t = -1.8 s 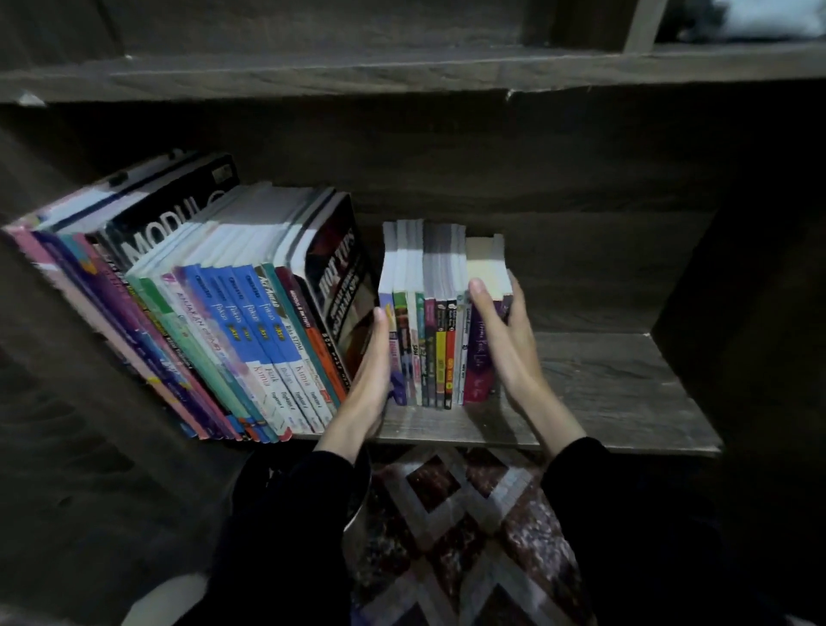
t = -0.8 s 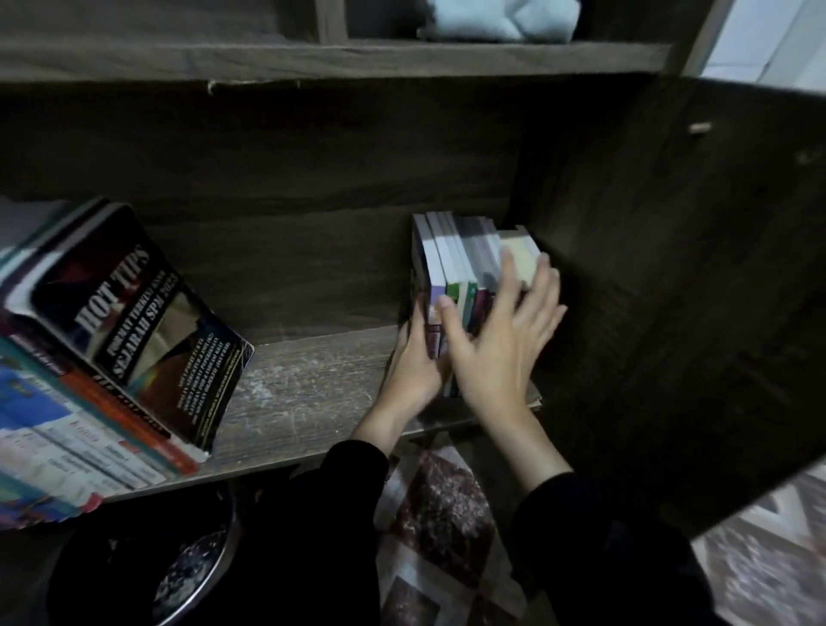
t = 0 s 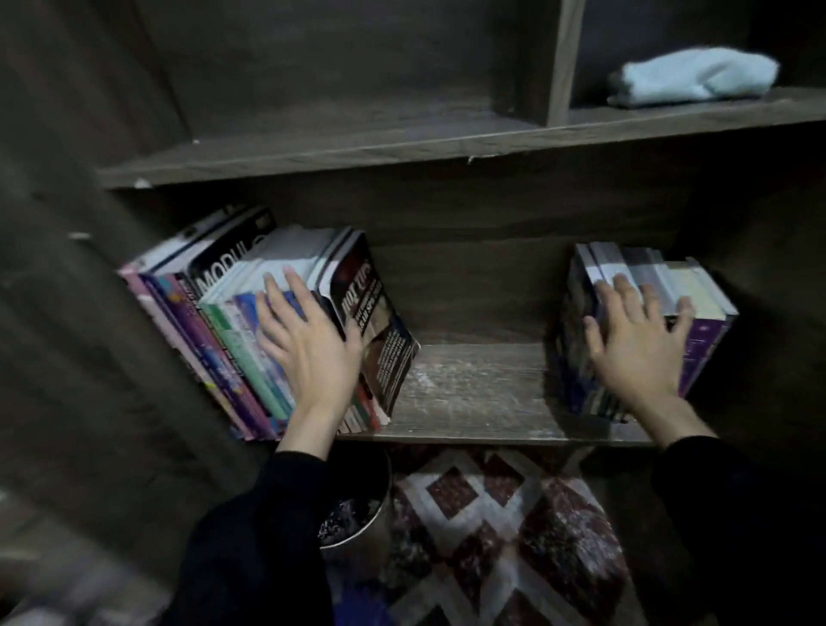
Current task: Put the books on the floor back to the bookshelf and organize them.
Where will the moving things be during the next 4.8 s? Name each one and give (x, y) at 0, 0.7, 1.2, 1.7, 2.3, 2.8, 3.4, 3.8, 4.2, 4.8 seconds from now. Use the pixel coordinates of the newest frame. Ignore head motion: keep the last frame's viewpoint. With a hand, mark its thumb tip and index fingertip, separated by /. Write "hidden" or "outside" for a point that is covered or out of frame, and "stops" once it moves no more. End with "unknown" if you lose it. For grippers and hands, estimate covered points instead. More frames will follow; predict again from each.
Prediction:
bunch of books with black Hot Tips book: (365, 323) (380, 328) (575, 318) (579, 310) (580, 308) (581, 312) (620, 317) stops
bunch of blue Fokus books: (287, 316) (287, 316) (287, 316) (287, 316) (287, 316) (287, 316) (287, 316) (319, 329) (329, 331) (461, 329)
left hand: (349, 320)/(285, 275) (390, 283)/(341, 249) (611, 289)/(571, 237) (594, 375)/(557, 294) (599, 366)/(548, 303) (606, 376)/(550, 298) (319, 328)/(266, 277) (295, 313)/(255, 288) (342, 281)/(277, 262) (475, 274)/(463, 245)
right hand: (592, 319)/(609, 288) (594, 320)/(610, 292) (624, 307)/(639, 260) (656, 317)/(648, 265) (648, 316)/(643, 266) (649, 253)/(644, 222) (546, 335)/(588, 258) (555, 335)/(593, 258) (556, 336)/(593, 261) (555, 328)/(594, 250)

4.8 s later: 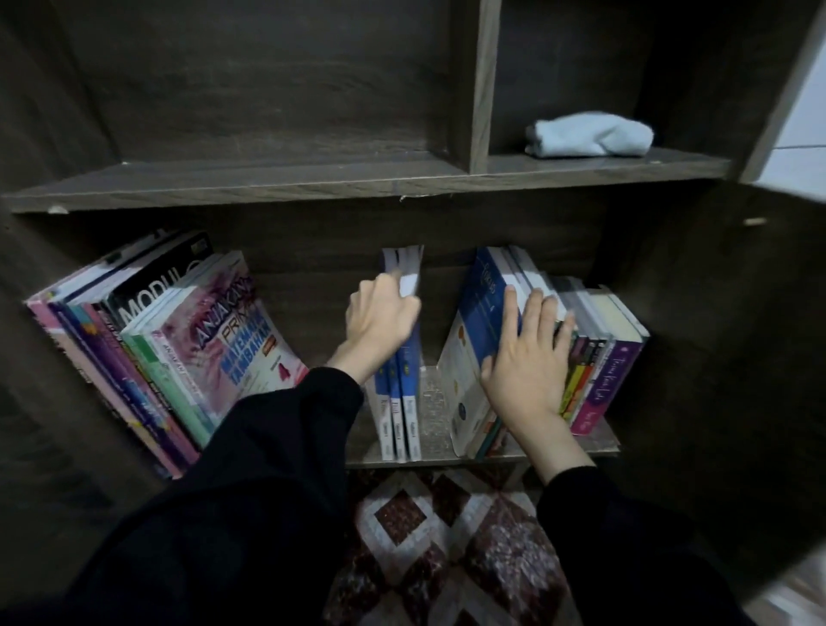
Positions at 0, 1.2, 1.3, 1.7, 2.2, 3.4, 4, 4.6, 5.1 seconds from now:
bunch of blue Fokus books: (400, 355) (469, 341) (467, 342) (504, 338) stops
bunch of green and pink workbooks: (219, 348) (219, 348) (219, 348) (219, 348) (226, 362) (422, 353) (436, 356) (433, 355) (395, 366)
left hand: (411, 302)/(402, 274) (465, 423)/(444, 341) (473, 425)/(444, 345) (311, 371)/(292, 311) (206, 345)/(137, 295) (448, 319)/(449, 287) (454, 460)/(415, 364) (444, 447)/(412, 350) (316, 369)/(291, 321)
right hand: (487, 352)/(517, 281) (494, 364)/(506, 298) (494, 364)/(507, 300) (462, 341)/(496, 303) (470, 347)/(498, 307) (468, 350)/(496, 306) (491, 366)/(501, 299) (495, 352)/(499, 305) (436, 352)/(459, 311)

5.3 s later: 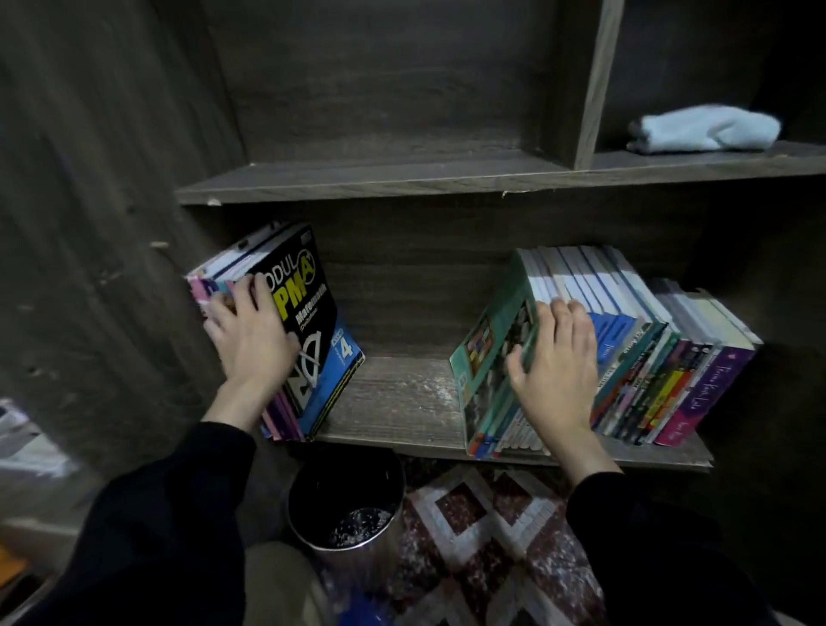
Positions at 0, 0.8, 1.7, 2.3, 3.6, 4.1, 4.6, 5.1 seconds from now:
bunch of books with black Modul SPM book: (299, 329) (305, 327) (498, 329) (516, 351) (499, 358) stops
bunch of pink science books: (206, 290) (206, 290) (206, 290) (206, 290) (268, 332) (297, 328) (383, 338) (459, 335)
purple Pengajian Am book: (249, 339) (259, 332) (479, 322) (476, 332) (467, 341) stops
left hand: (293, 335)/(256, 272) (296, 295)/(237, 267) (517, 326)/(487, 289) (486, 453)/(464, 364) (228, 326)/(193, 267) (292, 291)/(274, 271) (372, 290)/(364, 271) (515, 349)/(476, 295)
right hand: (522, 346)/(547, 307) (523, 344)/(548, 306) (525, 344)/(548, 302) (504, 337)/(559, 299) (485, 353)/(534, 290) (486, 353)/(536, 291) (486, 352)/(534, 291) (501, 358)/(536, 291)

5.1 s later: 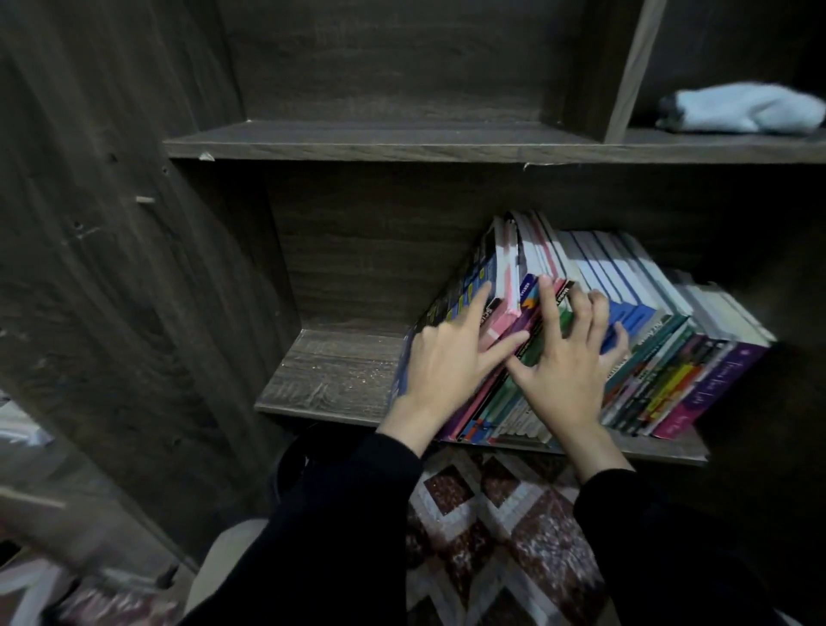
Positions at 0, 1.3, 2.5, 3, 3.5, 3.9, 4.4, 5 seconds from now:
blue metal bookend: (342, 598) (342, 598) (329, 595) (370, 576) (284, 406) (296, 343) (292, 331) (297, 338)
left hand: (525, 334)/(486, 275) (413, 415)/(419, 377) (311, 575)/(290, 550) (345, 561)/(353, 547) (291, 359)/(304, 348) (290, 311)/(297, 294) (288, 301)/(286, 270) (483, 328)/(475, 279)
right hand: (508, 342)/(549, 274) (476, 392)/(509, 338) (362, 566)/(365, 615) (369, 523)/(380, 525) (351, 370)/(359, 339) (331, 408)/(345, 374) (321, 392)/(337, 366) (473, 284)/(481, 244)

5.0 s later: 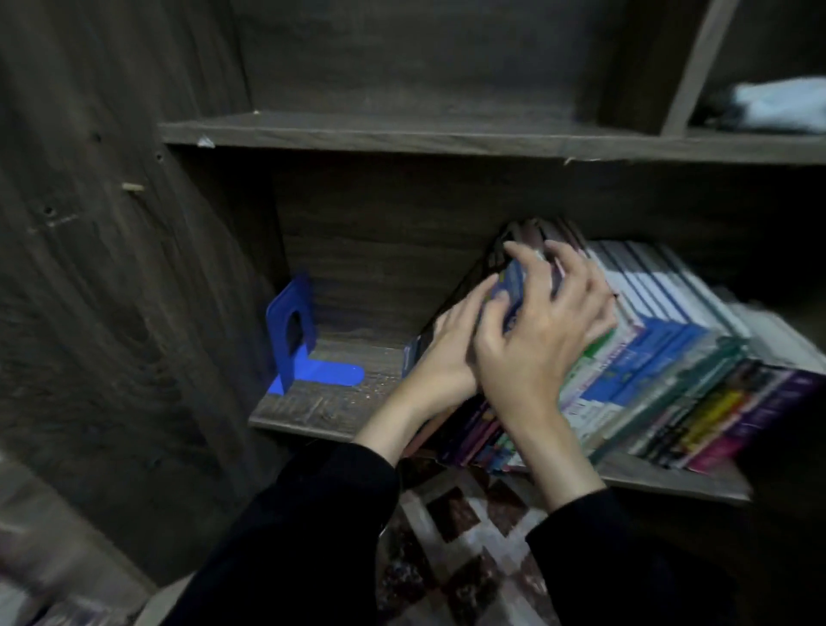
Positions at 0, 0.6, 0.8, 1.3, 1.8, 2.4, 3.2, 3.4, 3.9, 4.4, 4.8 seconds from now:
bunch of books with black Modul SPM book: (497, 426) (497, 426) (497, 426) (497, 426) (497, 426) (497, 426) (497, 426) (497, 426) (497, 426) (510, 344) (473, 339)
bunch of pink science books: (471, 323) (477, 318) (440, 316) (396, 301) (279, 288) (225, 299) (210, 290) (203, 289) (168, 273) stops
purple Pengajian Am book: (467, 426) (495, 353) (461, 336) (429, 289) (330, 283) (291, 299) (286, 291) (283, 296) (280, 306) stops
left hand: (509, 344)/(499, 289) (519, 330)/(484, 252) (477, 311)/(439, 238) (420, 297)/(391, 247) (303, 286)/(270, 239) (272, 331)/(198, 291) (265, 343)/(214, 284) (263, 344)/(198, 289) (263, 351)/(208, 270) (261, 348)/(215, 268) (263, 348)/(215, 271)
right hand: (503, 294)/(513, 248) (519, 269)/(536, 265) (490, 258)/(488, 241) (352, 402)/(431, 337) (278, 398)/(340, 326) (269, 420)/(305, 331) (263, 417)/(292, 327) (284, 403)/(302, 323) (435, 304)/(453, 244) (538, 296)/(604, 246) (485, 267)/(512, 271)

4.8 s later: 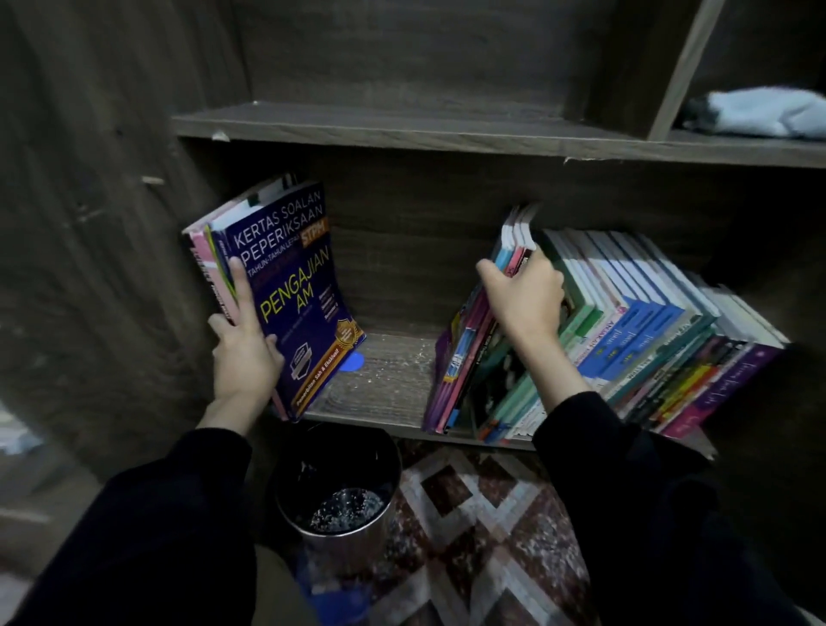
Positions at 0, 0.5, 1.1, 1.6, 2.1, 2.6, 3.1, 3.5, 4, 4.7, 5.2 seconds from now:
bunch of green and pink workbooks: (549, 342) (549, 342) (549, 342) (549, 342) (549, 342) (549, 342) (525, 336) (507, 336) (383, 309) (335, 312) (338, 313)
bunch of books with black Modul SPM book: (484, 323) (322, 310) (310, 303) stops
purple Pengajian Am book: (290, 297) (246, 283) (200, 270) stops
left hand: (274, 336)/(229, 262) (279, 333)/(230, 263) (294, 352)/(224, 277) (292, 350)/(229, 274) (291, 299)/(250, 225) (284, 300)/(249, 238) (283, 296)/(248, 236) (282, 296)/(250, 237) (281, 295)/(252, 235) (312, 291)/(244, 228) (315, 324)/(238, 229)
right hand: (488, 257)/(511, 260) (283, 255)/(326, 207) (295, 434)/(321, 343) (305, 417)/(325, 333) (400, 341)/(410, 281) (583, 291)/(634, 281) (554, 288)/(597, 285) (511, 286)/(530, 259) (352, 267)/(365, 233) (315, 435)/(339, 336) (321, 417)/(343, 339)

